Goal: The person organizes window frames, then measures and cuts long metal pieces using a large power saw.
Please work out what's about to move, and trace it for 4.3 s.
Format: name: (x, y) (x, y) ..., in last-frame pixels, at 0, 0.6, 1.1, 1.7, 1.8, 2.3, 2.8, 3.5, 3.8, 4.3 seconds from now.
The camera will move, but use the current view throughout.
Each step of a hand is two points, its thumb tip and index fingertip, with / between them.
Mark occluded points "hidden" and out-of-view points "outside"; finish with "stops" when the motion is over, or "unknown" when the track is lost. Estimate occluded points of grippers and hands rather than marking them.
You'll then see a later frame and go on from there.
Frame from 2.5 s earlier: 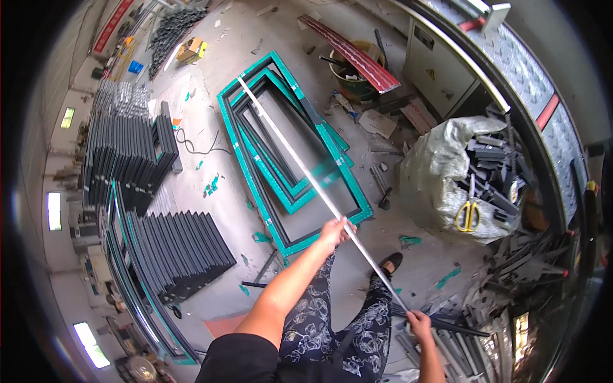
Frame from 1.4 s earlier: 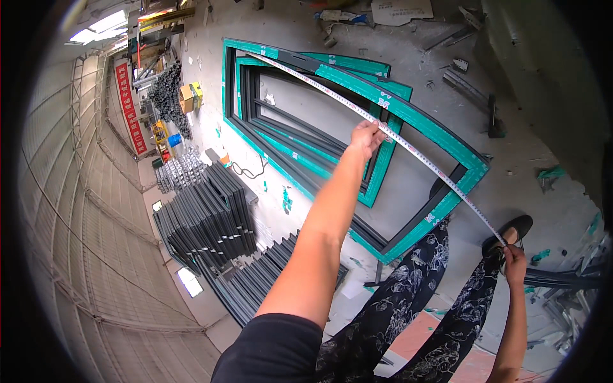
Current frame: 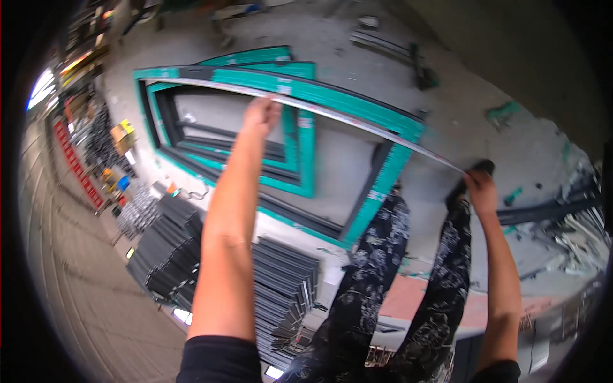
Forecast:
blue tape measure: (316, 110) (342, 113) (341, 113) (338, 111) (338, 112) (338, 111) (330, 133) (409, 369) outside outside
left hand: (272, 97)/(272, 99) (270, 90)/(272, 92) (272, 90)/(275, 90) (272, 89)/(277, 89) (273, 89)/(277, 89) (272, 88)/(275, 89) (263, 111)/(268, 111) (394, 329)/(403, 328) (509, 367)/(510, 366) outside
right hand: (467, 178)/(469, 174) (472, 177)/(474, 172) (474, 177)/(476, 170) (476, 176)/(478, 169) (476, 176)/(478, 169) (475, 176)/(477, 168) (465, 196)/(467, 192) (409, 342)/(404, 326) outside/(517, 357) unknown

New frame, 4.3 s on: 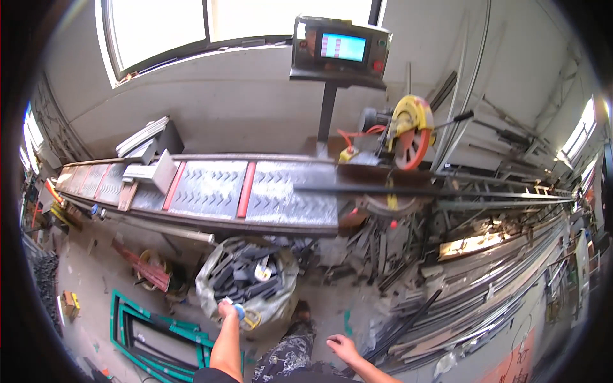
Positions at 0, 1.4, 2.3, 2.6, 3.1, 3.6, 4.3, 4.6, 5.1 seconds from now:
blue tape measure: (238, 311) (250, 294) stops
left hand: (228, 300)/(227, 303) (262, 307)/(261, 311) (257, 286)/(259, 288) (256, 286)/(258, 285) (261, 289)/(263, 289) (265, 289)/(266, 288) (266, 280)/(267, 279) (267, 269)/(270, 270) (317, 198)/(314, 196)
right hand: (327, 342)/(328, 338) (351, 67)/(349, 57) (350, 65)/(349, 56) (347, 63)/(346, 50) (349, 64)/(348, 57) (347, 63)/(345, 53) (367, 70)/(364, 61) (372, 72)/(370, 64) (372, 69)/(369, 63)

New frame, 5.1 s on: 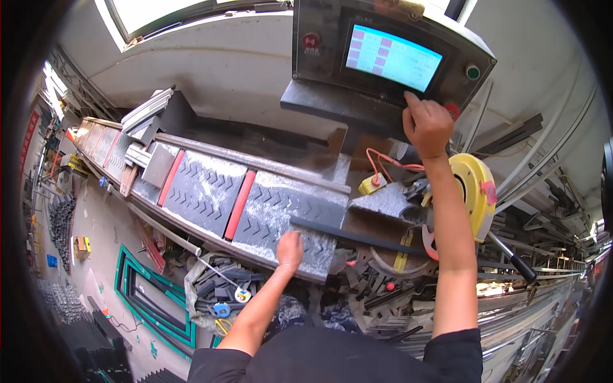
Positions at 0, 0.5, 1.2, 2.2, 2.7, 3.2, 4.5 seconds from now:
dark grey metal profile: (356, 237) (362, 244) (286, 216) (308, 207) (312, 205) (293, 199) (312, 203)
yellow power saw head with lever handle: (473, 198) (473, 198) (473, 198) (473, 198) (473, 198) (473, 198) (423, 224)
left hand: (300, 240)/(298, 235) (337, 243)/(339, 239) (322, 228)/(322, 225) (297, 212)/(299, 206) (339, 225)/(342, 214) (341, 223)/(341, 217) (325, 213)/(327, 204)
right hand: (411, 107)/(409, 95) (411, 118)/(409, 109) (419, 124)/(412, 111) (375, 228)/(370, 232) (375, 228)/(369, 234) (503, 259)/(518, 247) (404, 315)/(408, 317)

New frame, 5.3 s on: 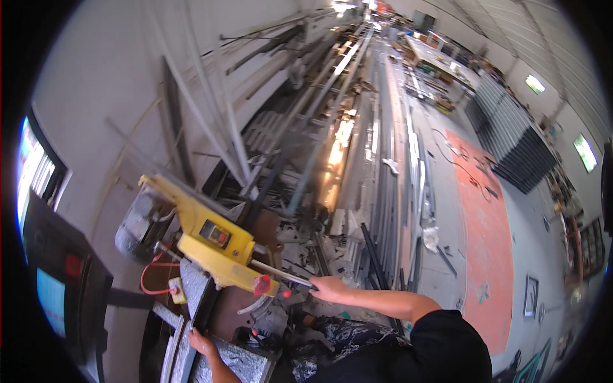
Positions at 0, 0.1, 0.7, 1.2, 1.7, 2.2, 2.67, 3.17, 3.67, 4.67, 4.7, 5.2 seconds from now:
dark grey metal profile: (192, 349) (193, 358) (251, 382) outside outside (264, 354) stops
long dark grey metal profile: (273, 177) (273, 177) (273, 177) (264, 173) (273, 163) (234, 272) (208, 341) (201, 344) (209, 340) (211, 318) (211, 314) (213, 306)
yellow power saw head with lever handle: (222, 249) (222, 247) (178, 225) (175, 232) (175, 232) (175, 232) (175, 232) (175, 232) (175, 232) (175, 232) (175, 232) (198, 240)
left hand: (205, 334)/(196, 330) (207, 332)/(197, 330) (271, 356)/(261, 353) (270, 359)/(260, 359) (271, 365)/(264, 364) outside (223, 345)/(206, 342) (202, 352)/(199, 350) (203, 359)/(201, 358) (215, 331)/(204, 328) stops
right hand: (311, 292)/(315, 286) (314, 293)/(319, 285) (177, 219)/(206, 192) (257, 195)/(257, 197) (245, 239)/(239, 231) (226, 305)/(226, 304) (235, 330)/(231, 326) (249, 301)/(247, 299) (236, 272)/(241, 277) (207, 298)/(198, 295) (203, 286)/(185, 280) (273, 270)/(275, 246)

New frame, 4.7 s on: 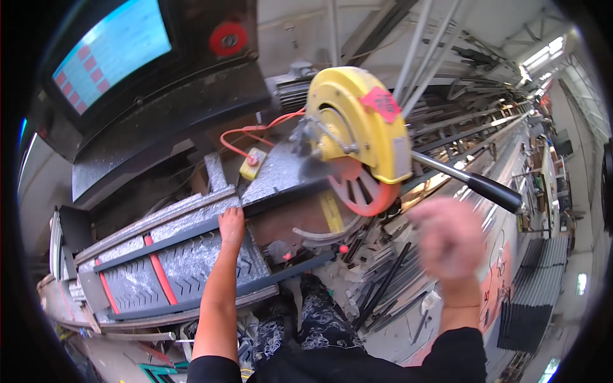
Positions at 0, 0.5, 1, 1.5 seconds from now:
yellow power saw head with lever handle: (358, 124) (361, 152) (336, 164) (330, 166)
right hand: (419, 219)/(423, 203) (435, 243)/(451, 228) (387, 272)/(393, 271) (378, 271)/(384, 270)

